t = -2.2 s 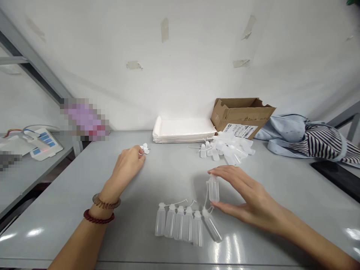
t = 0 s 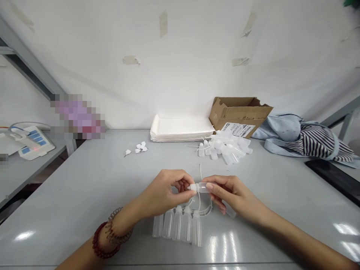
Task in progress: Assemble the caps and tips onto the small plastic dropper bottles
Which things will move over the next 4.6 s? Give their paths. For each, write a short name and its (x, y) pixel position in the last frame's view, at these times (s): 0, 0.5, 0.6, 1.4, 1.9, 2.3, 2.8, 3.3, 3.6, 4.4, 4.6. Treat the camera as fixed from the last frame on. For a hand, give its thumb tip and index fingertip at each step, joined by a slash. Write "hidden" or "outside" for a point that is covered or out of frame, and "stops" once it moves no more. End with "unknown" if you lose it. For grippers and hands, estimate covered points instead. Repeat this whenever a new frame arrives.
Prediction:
small translucent dropper bottle: (205, 187) (211, 190) (211, 190) (210, 194) (210, 189) (209, 189) (211, 187) (200, 171) (192, 162) stops
small translucent dropper bottle: (230, 210) (230, 210) (230, 210) (230, 210) (230, 210) (230, 210) (230, 210) (230, 210) (236, 203) (230, 185) (225, 180)
white needle-tip cap: (193, 187) (198, 188) (199, 188) (199, 193) (198, 188) (198, 189) (199, 188) (190, 175) (183, 162) (186, 156) (186, 156)
left hand: (194, 192)/(196, 192) (192, 191)/(200, 194) (190, 190)/(202, 193) (202, 196)/(194, 207) (202, 187)/(196, 199) (203, 195)/(198, 195) (201, 194)/(199, 195) (192, 179)/(188, 182) (186, 165)/(185, 158) (208, 177)/(208, 181) (205, 178)/(206, 176)
right hand: (206, 185)/(199, 192) (208, 177)/(226, 198) (209, 177)/(227, 198) (211, 186)/(207, 203) (212, 190)/(203, 191) (212, 188)/(204, 189) (210, 187)/(201, 187) (212, 172)/(209, 167) (221, 193)/(222, 184) (215, 187)/(212, 182) (212, 187)/(210, 176)

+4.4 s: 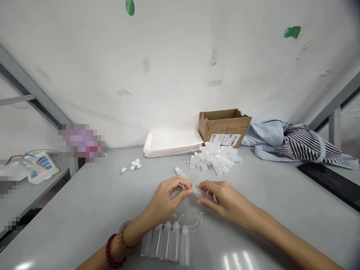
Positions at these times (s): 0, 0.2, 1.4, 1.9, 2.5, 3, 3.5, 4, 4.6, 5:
small translucent dropper bottle: (202, 194) (198, 190) (187, 193) (189, 198) (186, 201) (185, 199) (188, 205) (187, 198) (186, 200) (189, 200)
white needle-tip cap: (124, 170) (124, 170) (124, 170) (123, 169) (172, 199) (178, 197) (182, 205) (181, 197) stops
left hand: (191, 188)/(192, 192) (188, 189)/(189, 187) (182, 191)/(185, 181) (125, 170)/(126, 167) (175, 201)/(174, 199) (183, 201)/(181, 200) (178, 208)/(185, 213) (185, 198)/(187, 204) (184, 195)/(182, 215) (183, 199)/(188, 201)
right hand: (200, 198)/(199, 193) (196, 198)/(196, 187) (193, 198)/(188, 189) (191, 204)/(190, 192) (189, 208)/(187, 196) (191, 206)/(184, 196) (186, 196)/(188, 215) (192, 199)/(187, 200) (194, 203)/(193, 202) (190, 192)/(195, 198)

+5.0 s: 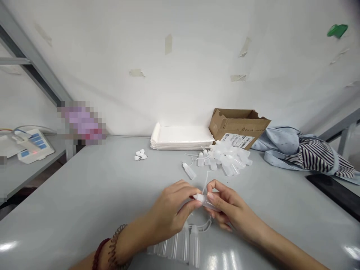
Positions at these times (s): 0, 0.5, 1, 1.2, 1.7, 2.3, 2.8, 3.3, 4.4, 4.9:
small translucent dropper bottle: (210, 202) (206, 203) (207, 205) (206, 206) (212, 189) (201, 171) stops
small translucent dropper bottle: (194, 247) (194, 247) (194, 247) (194, 247) (194, 247) (194, 247) (194, 247) (203, 222) (199, 200) (198, 188)
white needle-tip cap: (199, 197) (199, 200) (197, 202) (198, 203) (204, 184) (196, 166) stops
white needle-tip cap: hidden hidden hidden hidden hidden (147, 158) (151, 164) (166, 169) (191, 190) (188, 187)
left hand: (199, 200)/(203, 203) (199, 199)/(193, 215) (199, 206)/(191, 215) (199, 202)/(192, 214) (166, 167)/(166, 176) (148, 159)/(151, 158) (150, 165)/(154, 165) (166, 170)/(165, 167) (192, 189)/(193, 188) (190, 191)/(192, 187)
right hand: (207, 193)/(210, 200) (207, 201)/(210, 210) (204, 197)/(208, 207) (206, 202)/(209, 213) (210, 178)/(213, 188) (200, 178)/(201, 174) outside/(190, 221) (200, 235)/(192, 203) (207, 207)/(192, 191) (215, 193)/(197, 188)

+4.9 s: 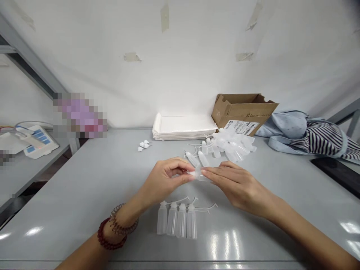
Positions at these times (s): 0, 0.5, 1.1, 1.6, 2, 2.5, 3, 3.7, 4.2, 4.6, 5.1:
small translucent dropper bottle: (202, 174) (207, 176) (216, 183) (207, 178) (205, 180) (211, 181) (204, 180) (210, 182) (212, 185) (208, 177) (207, 180)
white needle-tip cap: (192, 173) (195, 175) (201, 178) (197, 178) (194, 178) (200, 181) (194, 176) (200, 181) (203, 186) (200, 176) (196, 178)
left hand: (195, 177)/(196, 174) (199, 180)/(197, 173) (205, 191)/(201, 183) (198, 173)/(195, 194) (197, 177)/(194, 190) (199, 186)/(203, 178) (196, 170)/(191, 192) (202, 183)/(199, 191) (200, 192)/(203, 192) (198, 173)/(197, 192) (197, 176)/(193, 196)
right hand: (220, 178)/(202, 174) (225, 181)/(211, 174) (243, 208)/(218, 191) (226, 190)/(215, 176) (218, 186)/(206, 176) (209, 171)/(214, 192) (208, 187)/(205, 177) (216, 182)/(206, 177) (207, 173)/(221, 190) (211, 173)/(204, 178) (208, 182)/(199, 173)

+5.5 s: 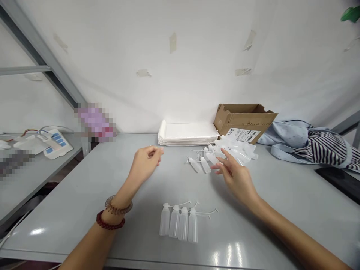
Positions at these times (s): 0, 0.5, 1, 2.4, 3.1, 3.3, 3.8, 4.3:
small translucent dropper bottle: (193, 226) (193, 226) (193, 226) (199, 193) (198, 193) (197, 194) (199, 193) (201, 189)
white needle-tip cap: (206, 151) (210, 158) stops
white needle-tip cap: hidden (147, 153) (157, 161) (191, 171) (194, 172) (195, 174) stops
left hand: (163, 148)/(163, 157) (148, 154)/(148, 151) (157, 162)/(158, 163) (192, 169)/(199, 163) (197, 170)/(203, 169) (198, 172)/(203, 172) (198, 174)/(198, 177) (195, 170)/(197, 173)
right hand: (220, 164)/(218, 150) (204, 196)/(196, 193) outside/(187, 206) (199, 208)/(195, 177) (200, 206)/(198, 183) (199, 208)/(198, 186) (199, 208)/(198, 184) (202, 202)/(204, 186)

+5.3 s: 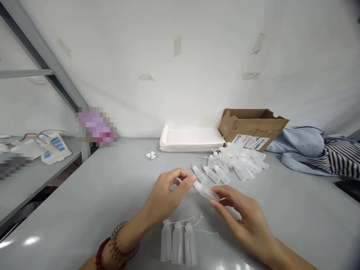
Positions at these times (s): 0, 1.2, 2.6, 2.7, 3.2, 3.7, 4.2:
small translucent dropper bottle: (207, 193) (212, 191) (215, 199) (214, 198) (225, 162) (222, 169) (222, 169)
white needle-tip cap: (196, 185) (201, 187) (205, 198) (203, 196) (217, 155) (214, 163) (214, 163)
left hand: (194, 177)/(194, 187) (200, 184)/(201, 196) (207, 202)/(203, 208) (207, 201)/(204, 203) (161, 160)/(161, 161) (155, 161)/(153, 152) (155, 165)/(156, 163)
right hand: (214, 202)/(209, 195) (219, 194)/(209, 192) (215, 193)/(227, 209) (216, 192)/(224, 207) (232, 164)/(229, 153) (216, 192)/(214, 184) outside/(180, 223)

